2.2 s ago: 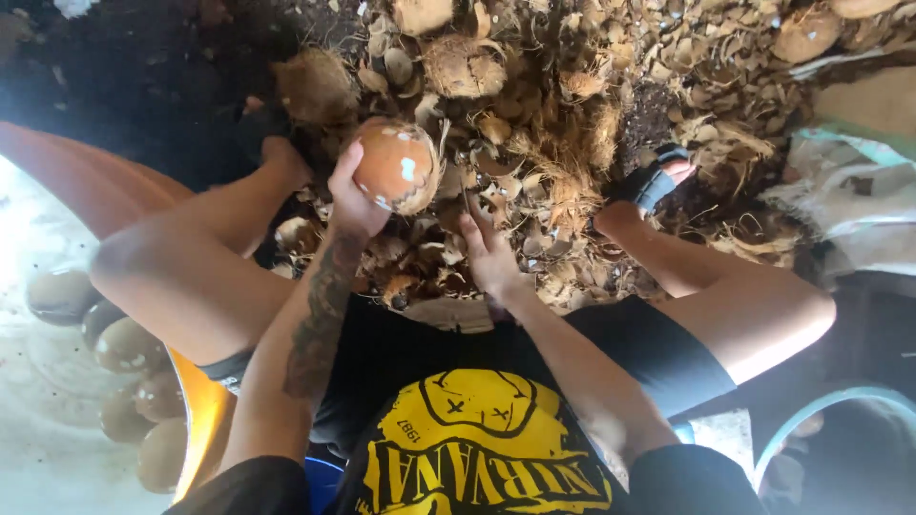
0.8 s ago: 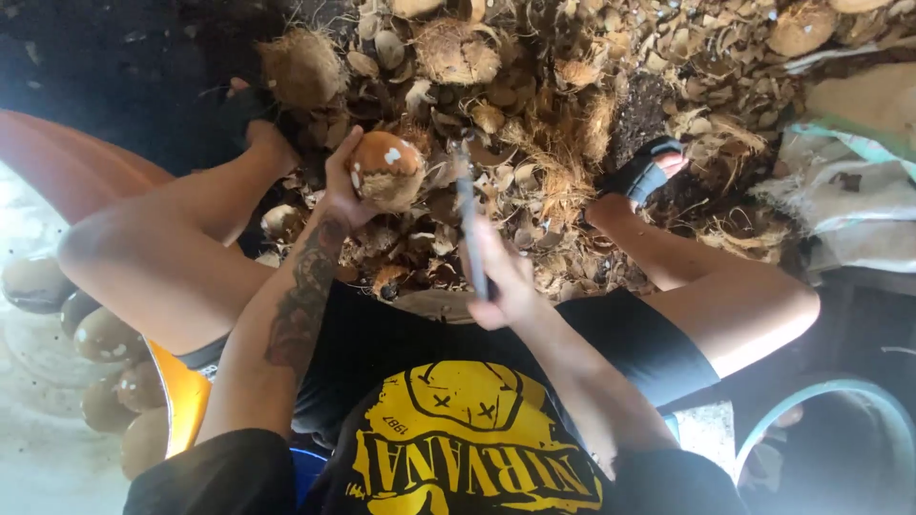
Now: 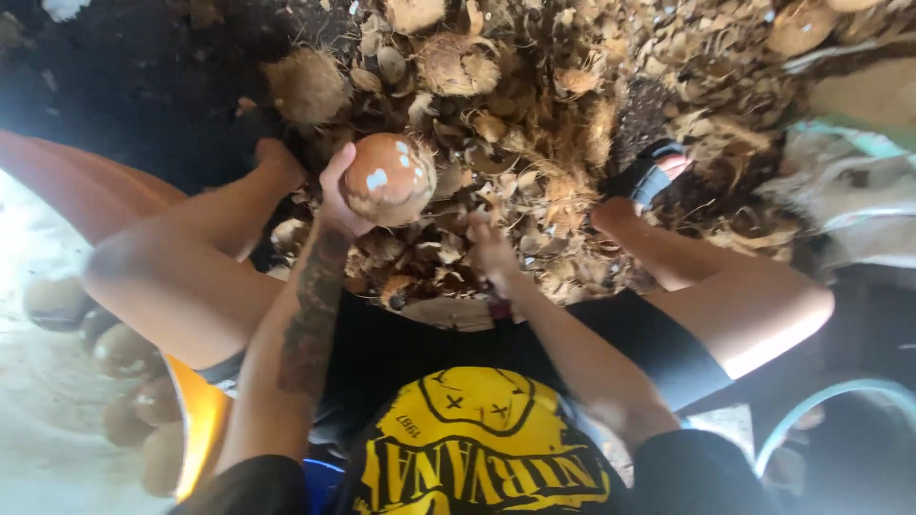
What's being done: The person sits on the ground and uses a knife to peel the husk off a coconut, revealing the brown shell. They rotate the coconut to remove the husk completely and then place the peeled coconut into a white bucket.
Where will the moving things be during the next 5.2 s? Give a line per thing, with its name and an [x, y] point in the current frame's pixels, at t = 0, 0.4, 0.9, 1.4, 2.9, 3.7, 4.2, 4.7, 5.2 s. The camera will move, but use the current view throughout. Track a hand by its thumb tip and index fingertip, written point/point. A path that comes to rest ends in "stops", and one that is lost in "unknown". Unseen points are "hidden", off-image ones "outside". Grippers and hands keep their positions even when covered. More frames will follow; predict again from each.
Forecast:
brown coconut with white spots: [389, 179] [385, 169] [395, 168] [400, 179] [395, 171] [386, 167] [394, 176] [394, 172] [404, 206]
dark-bladed knife: [474, 212] [442, 212] [482, 209] [466, 176] [441, 187] [498, 195] [497, 182] [454, 165] [466, 198]
left hand: [348, 142]/[387, 143] [357, 136]/[394, 151] [361, 138]/[405, 152] [374, 142]/[408, 149] [377, 149]/[400, 141] [355, 142]/[384, 140] [372, 145]/[392, 144] [368, 146]/[394, 138] [396, 168]/[415, 173]
right hand: [467, 235]/[460, 211] [445, 271]/[452, 216] [480, 289]/[481, 216] [475, 221]/[469, 183] [446, 209]/[439, 197] [472, 235]/[458, 197] [488, 248]/[496, 186] [463, 224]/[461, 179] [460, 212]/[454, 201]

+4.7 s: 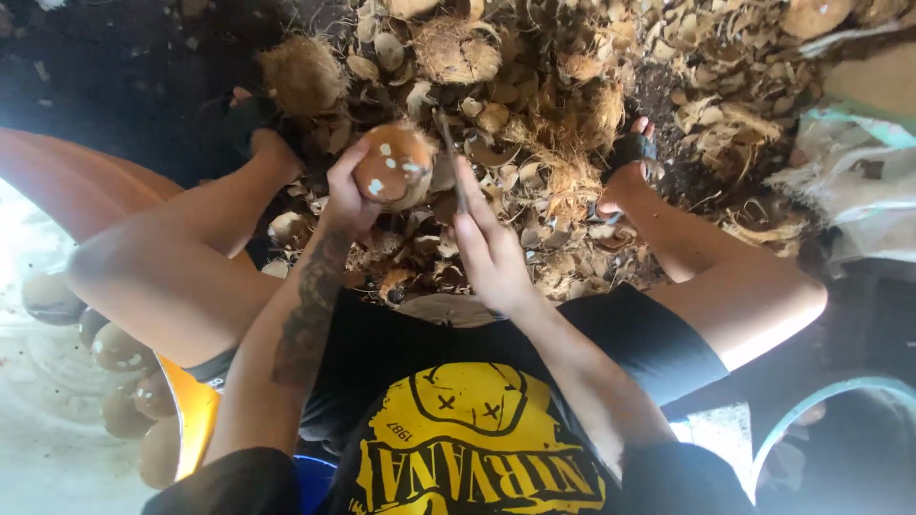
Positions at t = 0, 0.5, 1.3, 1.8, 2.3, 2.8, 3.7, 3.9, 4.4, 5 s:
brown coconut with white spots: [394, 166] [403, 201] [395, 180] [397, 188] [395, 173] [396, 171] [396, 182] [403, 192] [399, 178] [391, 161]
dark-bladed knife: [452, 160] [465, 193] [478, 197] [475, 173] [463, 184] [469, 194] [472, 214] [458, 211] [479, 222] [492, 181]
left hand: [365, 140]/[392, 130] [394, 163]/[414, 167] [370, 145]/[392, 157] [378, 153]/[401, 160] [365, 139]/[396, 139] [369, 138]/[393, 147] [377, 142]/[386, 169] [400, 141]/[409, 165] [370, 148]/[395, 147] [352, 126]/[381, 134]
right hand: [461, 222]/[460, 175] [459, 209]/[454, 196] [488, 278]/[479, 207] [490, 233]/[487, 186] [470, 218]/[472, 202] [465, 216]/[458, 209] [481, 295]/[494, 239] [468, 226]/[461, 261] [536, 269]/[490, 324] [500, 247]/[498, 192]

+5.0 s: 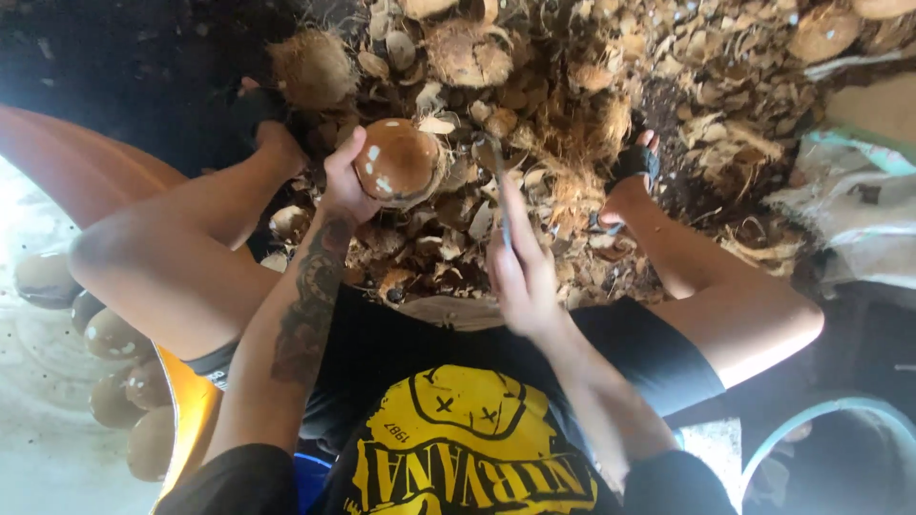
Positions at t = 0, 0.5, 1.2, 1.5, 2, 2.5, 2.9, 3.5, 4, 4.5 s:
brown coconut with white spots: [398, 163] [399, 174] [413, 184] [411, 173] [414, 172] [416, 184] [413, 175] [408, 167] [397, 160] [402, 156]
dark-bladed knife: [499, 189] [467, 188] [457, 232] [472, 189] [468, 182] [446, 195] [451, 197] [448, 205] [475, 175] [457, 187]
left hand: [361, 126]/[389, 136] [371, 134]/[401, 143] [406, 140]/[413, 156] [407, 152]/[414, 136] [413, 165]/[413, 127] [416, 172]/[415, 143] [404, 159]/[410, 138] [389, 135]/[400, 141] [381, 138]/[371, 133] [376, 137]/[383, 129]
right hand: [504, 254]/[505, 200] [465, 233]/[466, 192] [461, 290]/[465, 227] [476, 233]/[469, 208] [469, 233]/[469, 191] [459, 248]/[456, 200] [458, 246]/[459, 197] [443, 262]/[455, 195] [481, 225]/[482, 169] [458, 219]/[460, 189]

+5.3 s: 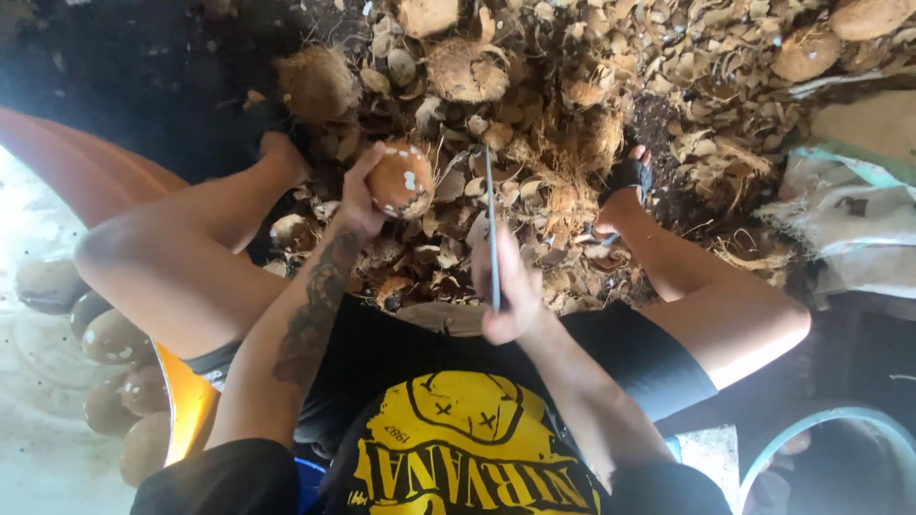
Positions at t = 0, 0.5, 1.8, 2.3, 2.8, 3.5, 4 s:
brown coconut with white spots: [401, 180] [397, 167] [416, 174] [423, 186] [405, 189] [413, 189] [408, 181]
dark-bladed knife: [491, 226] [444, 210] [473, 169] [480, 208] [458, 214] [473, 220] [450, 188]
left hand: [377, 144]/[395, 146] [391, 148]/[400, 136] [374, 131]/[397, 129] [410, 158]/[422, 153] [391, 160]/[405, 155] [401, 148]/[418, 153] [401, 152]/[410, 159]
right hand: [486, 292]/[489, 222] [435, 253]/[442, 205] [502, 189]/[455, 230] [483, 213]/[479, 212] [472, 275]/[477, 216] [448, 217]/[452, 214] [470, 244]/[474, 214]

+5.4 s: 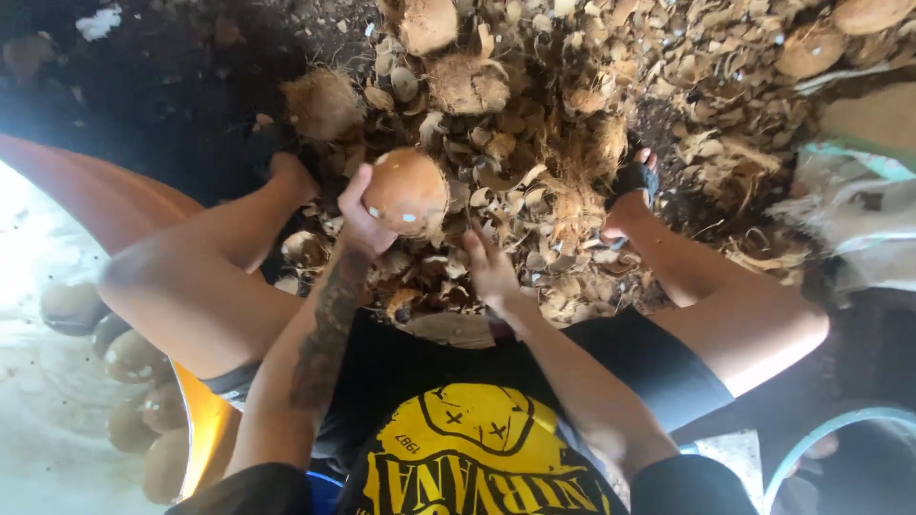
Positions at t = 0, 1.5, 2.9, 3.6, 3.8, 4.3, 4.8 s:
dark-bladed knife: [474, 229] [477, 186] [471, 218] [467, 236] [485, 198] [451, 221] [451, 205]
left hand: [364, 159]/[403, 151] [389, 170]/[407, 150] [384, 161]/[408, 165] [373, 159]/[402, 162] [361, 157]/[397, 149] [401, 177]/[422, 165] [414, 193]/[418, 159]
right hand: [460, 228]/[464, 215] [479, 237]/[482, 198] [476, 268]/[478, 217] [468, 233]/[457, 234] [483, 224]/[478, 212] [460, 274]/[463, 218] [454, 232]/[462, 190]

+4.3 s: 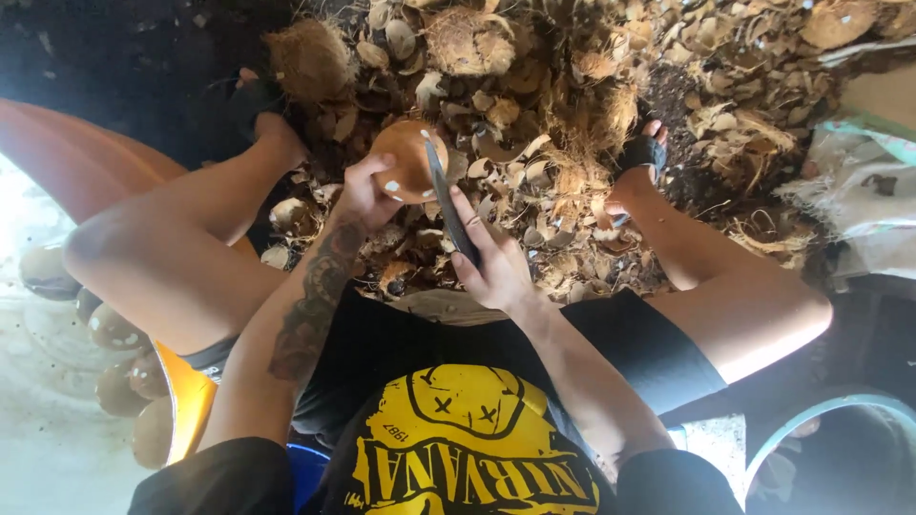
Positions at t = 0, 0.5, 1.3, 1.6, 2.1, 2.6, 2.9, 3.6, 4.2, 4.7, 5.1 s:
brown coconut with white spots: [408, 160] [410, 169] [423, 170] [414, 169] [434, 173] [439, 172] [432, 163] [436, 171] [444, 187] [440, 185] [444, 194]
dark-bladed knife: [447, 200] [448, 181] [476, 160] [451, 164] [476, 161] [479, 156] [477, 151] [448, 191] [536, 154] [450, 201] [493, 177]
left hand: [394, 149]/[418, 136] [408, 168]/[413, 130] [417, 163]/[418, 124] [428, 173]/[414, 123] [449, 191]/[428, 122] [446, 192]/[429, 135] [444, 208]/[430, 117] [450, 208]/[443, 144] [456, 238]/[454, 151] [458, 229]/[453, 163] [455, 246]/[446, 158]
right hand: [455, 257]/[460, 197] [450, 211]/[459, 165] [468, 175]/[464, 162] [454, 196]/[451, 166] [484, 166]/[459, 204] [490, 170]/[470, 202] [489, 177]/[465, 208] [455, 223]/[452, 182] [538, 164]/[528, 148] [459, 231]/[455, 189] [495, 205]/[487, 200]

